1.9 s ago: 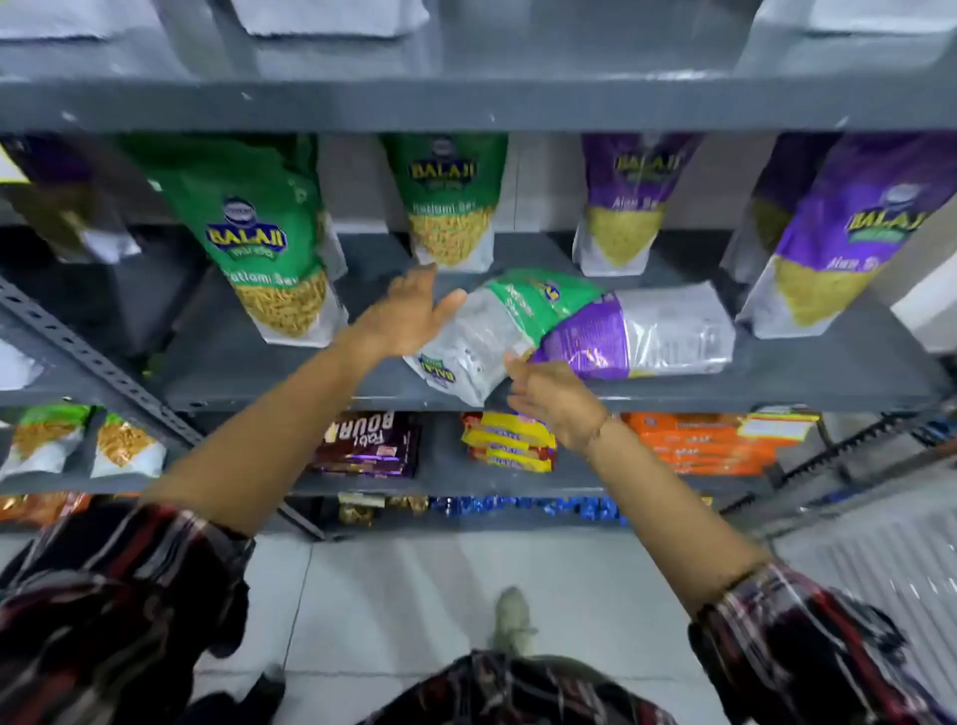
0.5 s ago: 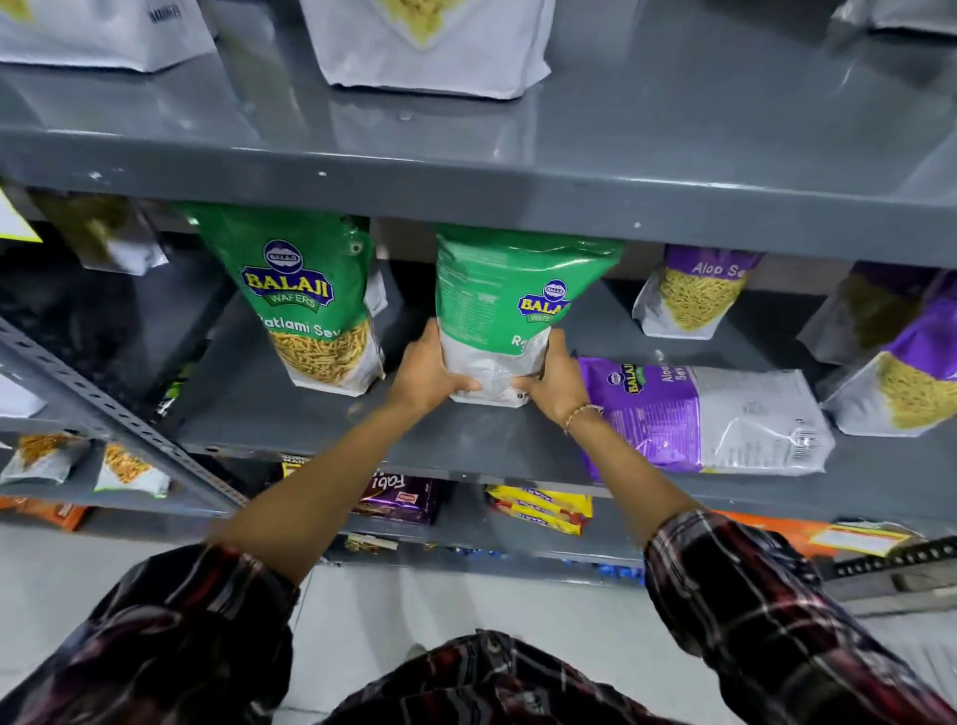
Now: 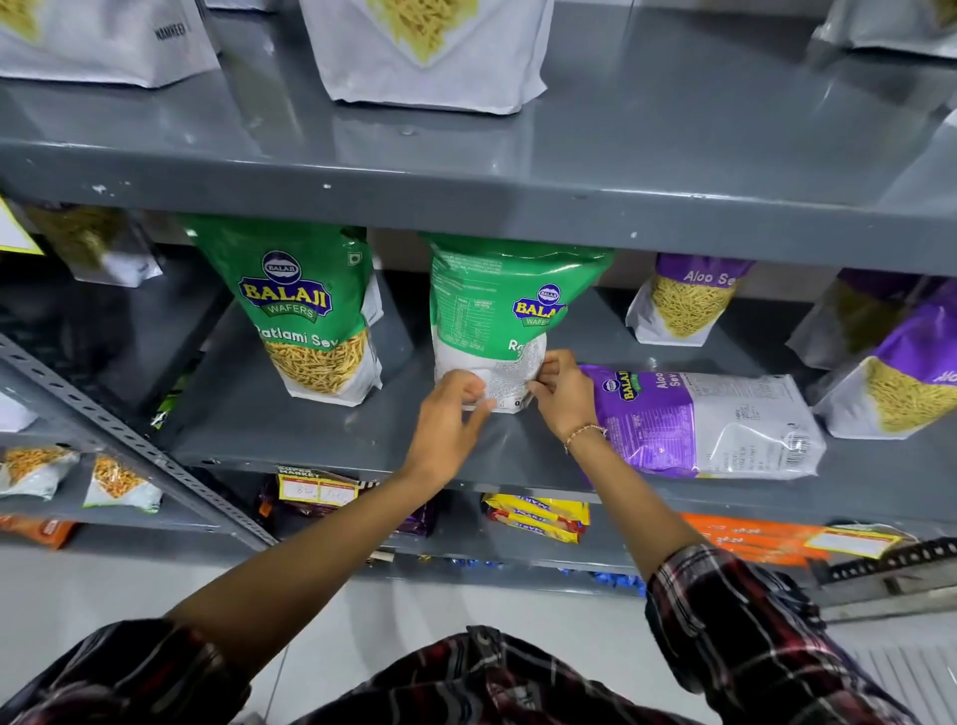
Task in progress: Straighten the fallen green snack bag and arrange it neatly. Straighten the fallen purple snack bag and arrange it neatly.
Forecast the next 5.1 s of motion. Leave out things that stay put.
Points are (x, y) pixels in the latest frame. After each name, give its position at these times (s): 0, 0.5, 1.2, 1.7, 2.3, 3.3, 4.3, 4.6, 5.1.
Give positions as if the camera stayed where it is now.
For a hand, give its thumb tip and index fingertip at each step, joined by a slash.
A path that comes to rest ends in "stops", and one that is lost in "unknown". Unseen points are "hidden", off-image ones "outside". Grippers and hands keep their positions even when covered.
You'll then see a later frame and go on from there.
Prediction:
green Balaji Ratlami Sev bag: (498, 318) (496, 325) (491, 319) (497, 318) (477, 317) stops
purple Balaji Aloo Sev bag: (695, 425) (695, 425) (695, 425) (695, 425) (695, 425) (737, 353) (740, 337) (735, 337) (714, 336)
left hand: (490, 401)/(477, 390) (496, 389)/(457, 350) (451, 352)/(463, 352) (450, 343)/(461, 342) (713, 497)/(717, 506) (717, 383)/(667, 392) (742, 425)/(703, 384) (740, 409)/(676, 366) (663, 376)/(668, 349)
right hand: (533, 386)/(541, 367) (499, 429)/(482, 420) (526, 379)/(537, 335) (519, 383)/(546, 354) (724, 371)/(728, 373) (753, 421)/(759, 378) (752, 424)/(753, 407) (707, 450)/(695, 428) (741, 410)/(741, 362)

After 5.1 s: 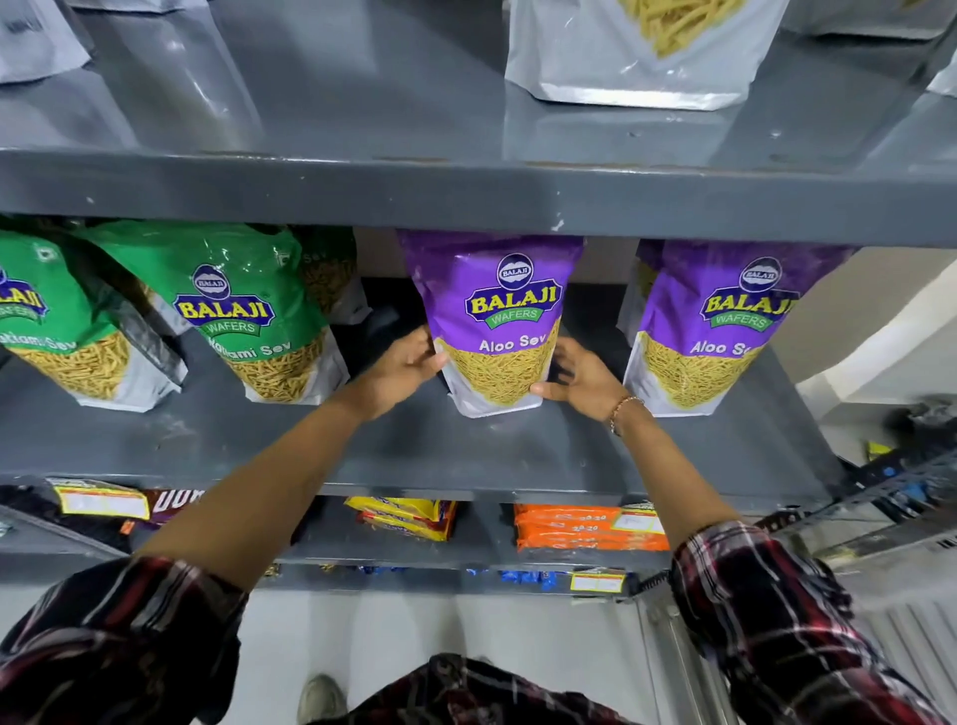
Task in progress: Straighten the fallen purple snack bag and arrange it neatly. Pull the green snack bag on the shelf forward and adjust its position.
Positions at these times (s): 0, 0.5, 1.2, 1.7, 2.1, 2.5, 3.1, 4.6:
purple Balaji Aloo Sev bag: (496, 320) (498, 319) (499, 374) (495, 381) stops
purple Balaji Aloo Sev bag: (722, 321) (722, 321) (722, 321) (722, 321) (722, 321) (715, 324) (725, 378) (713, 432)
left hand: (445, 363)/(457, 336) (490, 402)/(466, 342) (474, 466)/(449, 410) (474, 475)/(419, 400) (686, 448)/(643, 367) (679, 416)/(628, 382) (685, 473)/(652, 430) (249, 401)/(240, 369)
right hand: (531, 393)/(541, 345) (514, 408)/(530, 362) (513, 482)/(532, 431) (524, 491)/(546, 427) (722, 408)/(759, 359) (724, 420)/(740, 375) (749, 480)/(764, 431) (291, 407)/(332, 372)

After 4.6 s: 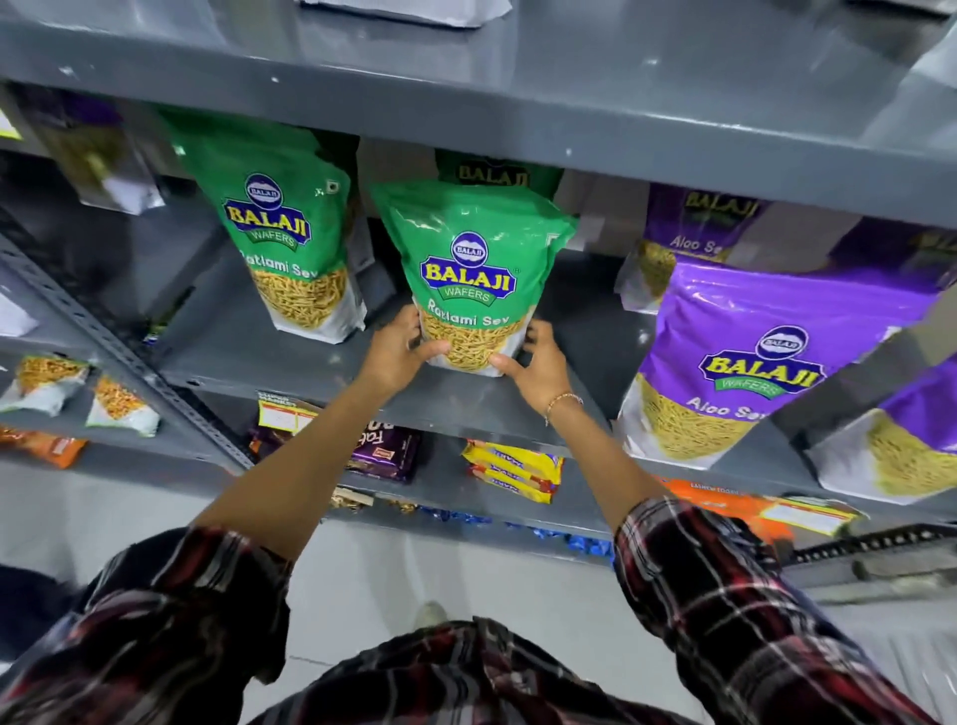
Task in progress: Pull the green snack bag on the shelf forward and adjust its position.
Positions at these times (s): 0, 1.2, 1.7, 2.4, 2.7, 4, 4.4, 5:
green Balaji Ratlami Sev bag: (471, 281) (457, 331) (457, 331) (457, 331) (457, 331) (427, 331) (461, 318) (457, 325)
green Balaji Ratlami Sev bag: (277, 227) (277, 227) (301, 225) (260, 273) (257, 271) (254, 283) stops
left hand: (450, 348)/(430, 316) (341, 356)/(311, 332) (294, 316)/(278, 270) (253, 366)/(234, 321) (255, 386)/(229, 317) (404, 434)/(393, 362) (438, 414)/(429, 368) (509, 466)/(508, 469)
right hand: (489, 359)/(520, 331) (425, 437)/(422, 439) (324, 306)/(351, 287) (285, 357)/(314, 339) (221, 272)/(217, 256) (386, 256)/(428, 219) (413, 221)/(450, 214) (663, 240)/(664, 223)

